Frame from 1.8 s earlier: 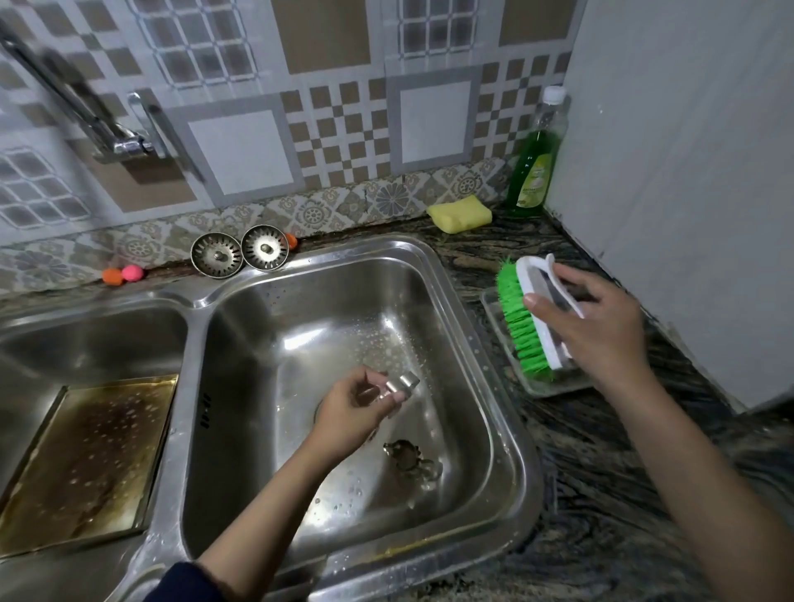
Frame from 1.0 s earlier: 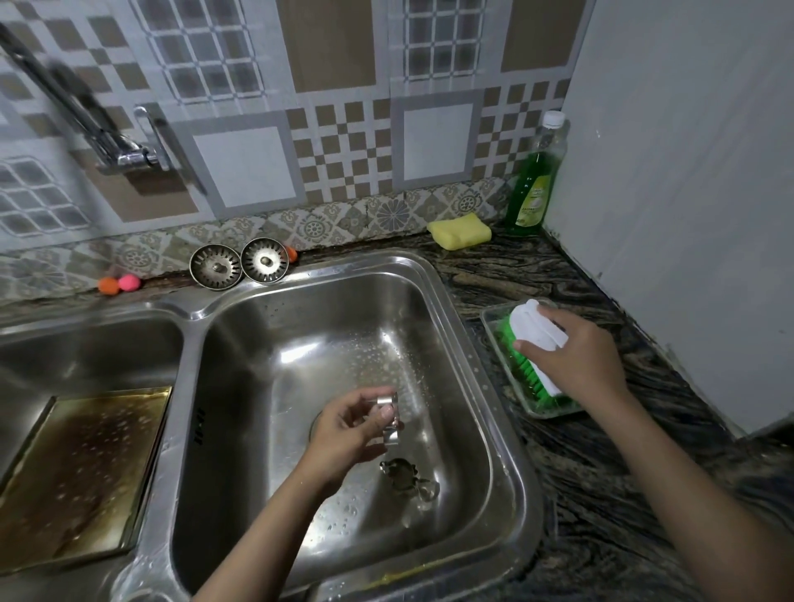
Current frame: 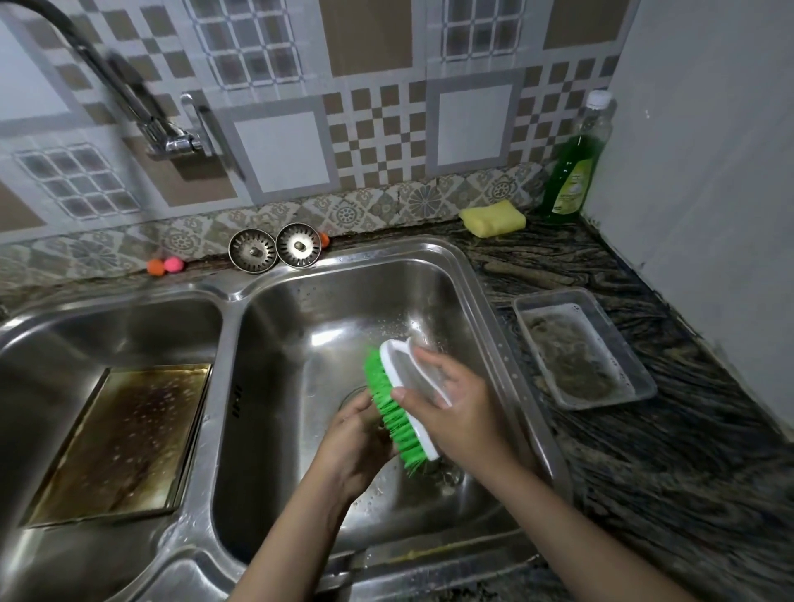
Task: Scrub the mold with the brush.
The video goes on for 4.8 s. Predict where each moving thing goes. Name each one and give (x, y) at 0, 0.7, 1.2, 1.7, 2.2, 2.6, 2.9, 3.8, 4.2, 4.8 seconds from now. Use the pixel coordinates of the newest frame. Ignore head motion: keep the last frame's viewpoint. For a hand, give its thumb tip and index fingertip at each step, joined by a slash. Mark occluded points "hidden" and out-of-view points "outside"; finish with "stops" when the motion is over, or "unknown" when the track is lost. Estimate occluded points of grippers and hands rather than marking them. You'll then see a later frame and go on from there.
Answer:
green and white scrub brush: (402, 405) (424, 418) (426, 416) (415, 426) (399, 411) (389, 416) (392, 386) (460, 401) (492, 387) (536, 356)
small metal cookie mold: hidden (375, 410) (375, 417) (381, 401) (374, 416) (359, 419) (347, 421) hidden hidden hidden
elongated metal cookie mold: (422, 458) (422, 458) (422, 458) (422, 458) (422, 458) (422, 458) (422, 458) (422, 458) (429, 456) (443, 430)
left hand: (399, 404)/(410, 388) (395, 439)/(377, 386) (400, 443)/(379, 394) (392, 416)/(380, 381) (388, 415)/(381, 383) (381, 417)/(386, 385) (352, 425)/(349, 389) (184, 425)/(178, 418) (435, 463)/(441, 425) (448, 435)/(453, 429)
right hand: (397, 399)/(411, 347) (418, 398)/(433, 370) (424, 390)/(436, 366) (417, 396)/(430, 380) (391, 393)/(407, 356) (379, 404)/(393, 360) (376, 378)/(396, 335) (449, 391)/(464, 353) (484, 376)/(504, 336) (533, 346)/(555, 303)

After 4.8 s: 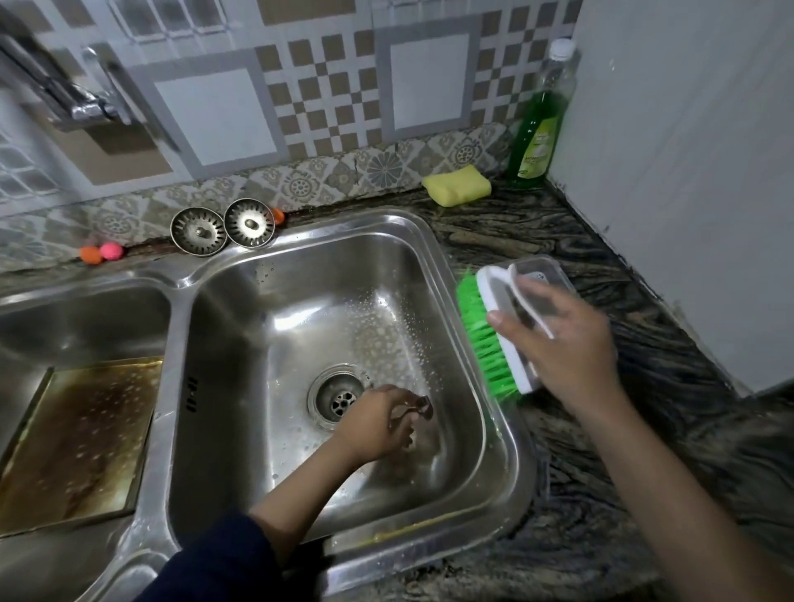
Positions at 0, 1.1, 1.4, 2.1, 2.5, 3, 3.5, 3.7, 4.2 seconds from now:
green and white scrub brush: (496, 331) (393, 393) (396, 363) (407, 387) (415, 388) (407, 381) (371, 402) (376, 382) (361, 389)
elongated metal cookie mold: (411, 408) (385, 420) (377, 424) (352, 400) (367, 405) (367, 431) (343, 427) (345, 436) (333, 433)
left hand: (416, 414)/(421, 406) (392, 385)/(401, 365) (376, 398)/(379, 374) (344, 386)/(347, 351) (361, 393)/(349, 384) (366, 411)/(381, 390) (357, 411)/(358, 380) (352, 419)/(353, 392) (344, 413)/(348, 387)
right hand: (492, 321)/(515, 275) (380, 386)/(402, 329) (381, 355)/(408, 312) (403, 368)/(428, 340) (421, 363)/(439, 348) (413, 354)/(428, 338) (365, 389)/(384, 350) (365, 369)/(388, 336) (358, 376)/(379, 341)

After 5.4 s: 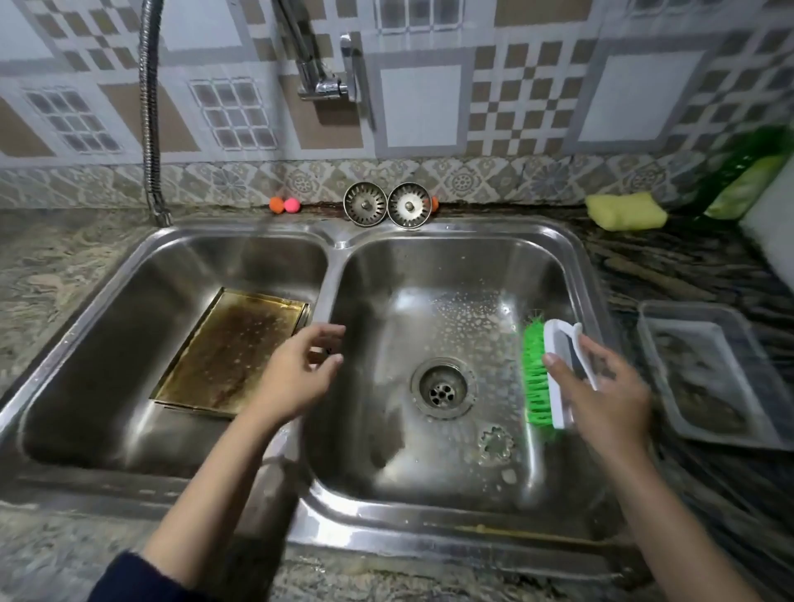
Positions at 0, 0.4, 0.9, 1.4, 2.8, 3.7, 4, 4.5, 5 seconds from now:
green and white scrub brush: (550, 374) (604, 381) (743, 349) (721, 348) (531, 399) (514, 409) (534, 393) (513, 396) (468, 452)
flower-shaped metal cookie mold: (495, 442) (508, 442) (531, 393) (527, 386) (479, 391) (474, 411) (500, 408) (479, 422) (251, 420)
left hand: (339, 357)/(347, 334) (506, 458)/(509, 419) (541, 389)/(539, 389) (524, 380)/(532, 366) (497, 421)/(482, 364) (477, 387)/(477, 386) (499, 393)/(498, 395) (479, 404)/(482, 404) (272, 403)/(249, 397)
right hand: (544, 357)/(574, 335) (578, 372)/(610, 339) (706, 330)/(746, 300) (686, 337)/(726, 301) (514, 382)/(531, 355) (502, 387)/(519, 360) (521, 372)/(542, 352) (492, 374)/(519, 346) (459, 418)/(489, 386)

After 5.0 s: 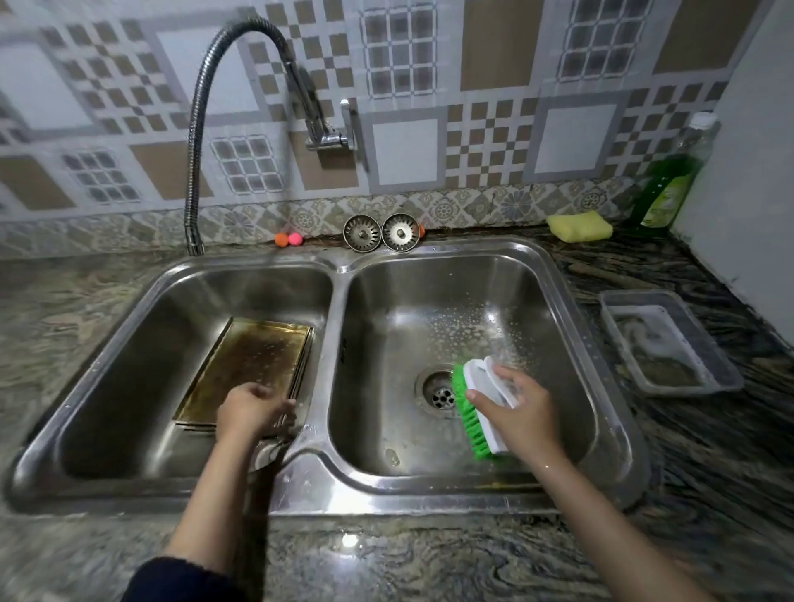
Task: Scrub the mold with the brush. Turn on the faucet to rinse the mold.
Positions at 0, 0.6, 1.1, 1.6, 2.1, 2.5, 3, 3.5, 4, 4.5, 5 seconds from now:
green and white scrub brush: (481, 406) (567, 397) (704, 447) (737, 444) stops
flower-shaped metal cookie mold: (285, 416) hidden hidden hidden hidden hidden hidden hidden (265, 436) (222, 368) (211, 326)
chrome faucet lever: (347, 124) (347, 124) (347, 124) (347, 124) (347, 124) (350, 122) (350, 146) (343, 142) stops
left hand: (299, 404)/(277, 402) (341, 394)/(337, 364) (350, 402)/(333, 362) (274, 362)/(264, 321) (178, 203)/(172, 167) (196, 192)/(195, 162) (192, 192)/(200, 168) (182, 311)/(190, 287) (193, 390)/(209, 373) (210, 362)/(223, 353) (211, 320)/(218, 317)
right hand: (468, 395)/(489, 368) (542, 392)/(572, 357) (672, 454)/(725, 418) (392, 358)/(419, 309) (287, 179)/(304, 144) (328, 141)/(332, 129) (328, 185)/(337, 179) (262, 338)/(266, 334) (271, 456)/(278, 441) (234, 379)/(242, 359) (226, 335)/(230, 321)

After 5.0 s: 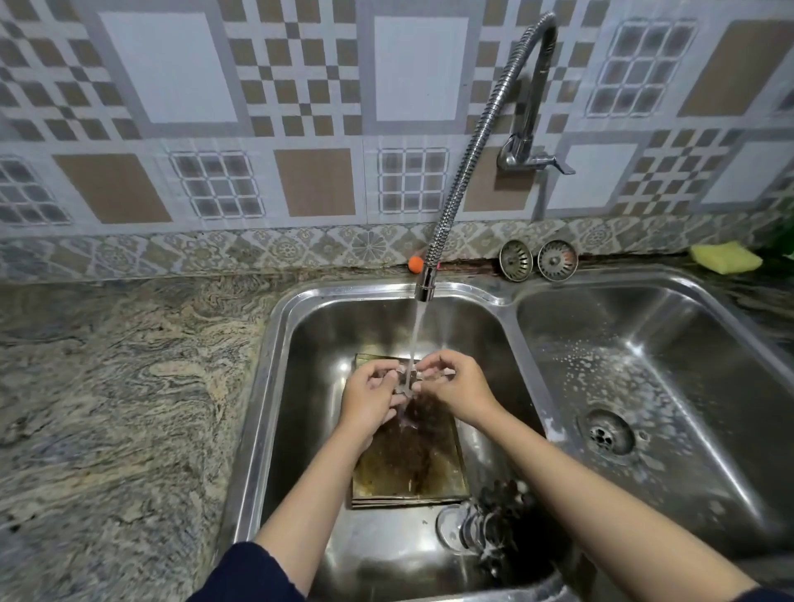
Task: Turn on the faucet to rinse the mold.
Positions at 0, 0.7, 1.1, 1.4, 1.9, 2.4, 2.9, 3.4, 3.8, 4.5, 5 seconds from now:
elongated metal cookie mold: hidden hidden hidden hidden hidden hidden hidden hidden (502, 524) (437, 394) (432, 367)
flower-shaped metal cookie mold: (408, 380) (416, 380) (392, 379) (416, 377) (404, 375) (395, 373) (591, 389) (611, 510) (608, 514) hidden hidden
left hand: (395, 370)/(403, 366) (409, 368)/(412, 368) (377, 371)/(382, 369) (399, 368)/(407, 366) (388, 372)/(399, 362) (379, 366)/(389, 353) (477, 448)/(480, 433) (489, 542)/(501, 506) (503, 535)/(513, 503) (439, 393)/(419, 383) (404, 367)/(410, 359)
right hand: (414, 387)/(418, 371) (424, 388)/(427, 374) (404, 387)/(406, 374) (426, 383)/(428, 368) (415, 379)/(418, 369) (409, 369)/(411, 361) (608, 395)/(609, 383) (616, 515)/(602, 514) (615, 484)/(603, 478) (461, 421)/(459, 401) (455, 378)/(453, 358)

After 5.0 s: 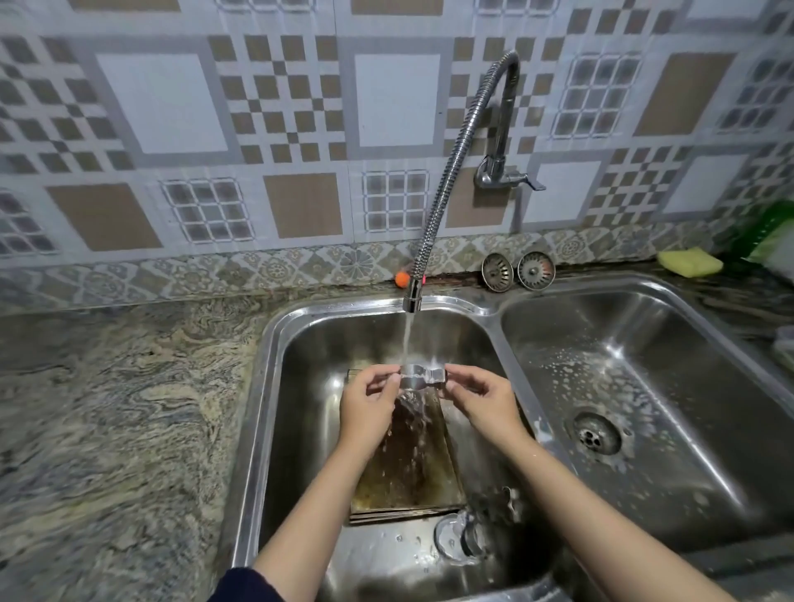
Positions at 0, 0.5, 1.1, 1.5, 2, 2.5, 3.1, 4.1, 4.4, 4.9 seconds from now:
small metal cookie mold: hidden hidden hidden hidden hidden hidden hidden (489, 534) (490, 464) (425, 398)
elongated metal cookie mold: (422, 376) (415, 375) (388, 379) (410, 378) (415, 374) (373, 374) (595, 395) (611, 511) hidden hidden
left hand: (395, 378)/(400, 370) (392, 378)/(395, 371) (363, 379)/(367, 372) (385, 374)/(389, 368) (391, 372)/(395, 366) (347, 376)/(352, 367) (466, 453)/(467, 439) (487, 556)/(498, 523) (508, 483)/(498, 449) (416, 385)/(417, 378)
right hand: (445, 386)/(442, 367) (434, 380)/(433, 368) (411, 376)/(410, 365) (435, 373)/(432, 366) (439, 370)/(437, 363) (389, 372)/(393, 367) (600, 401)/(599, 383) (606, 470)/(601, 451) (543, 440)/(534, 424) (436, 399)/(433, 384)

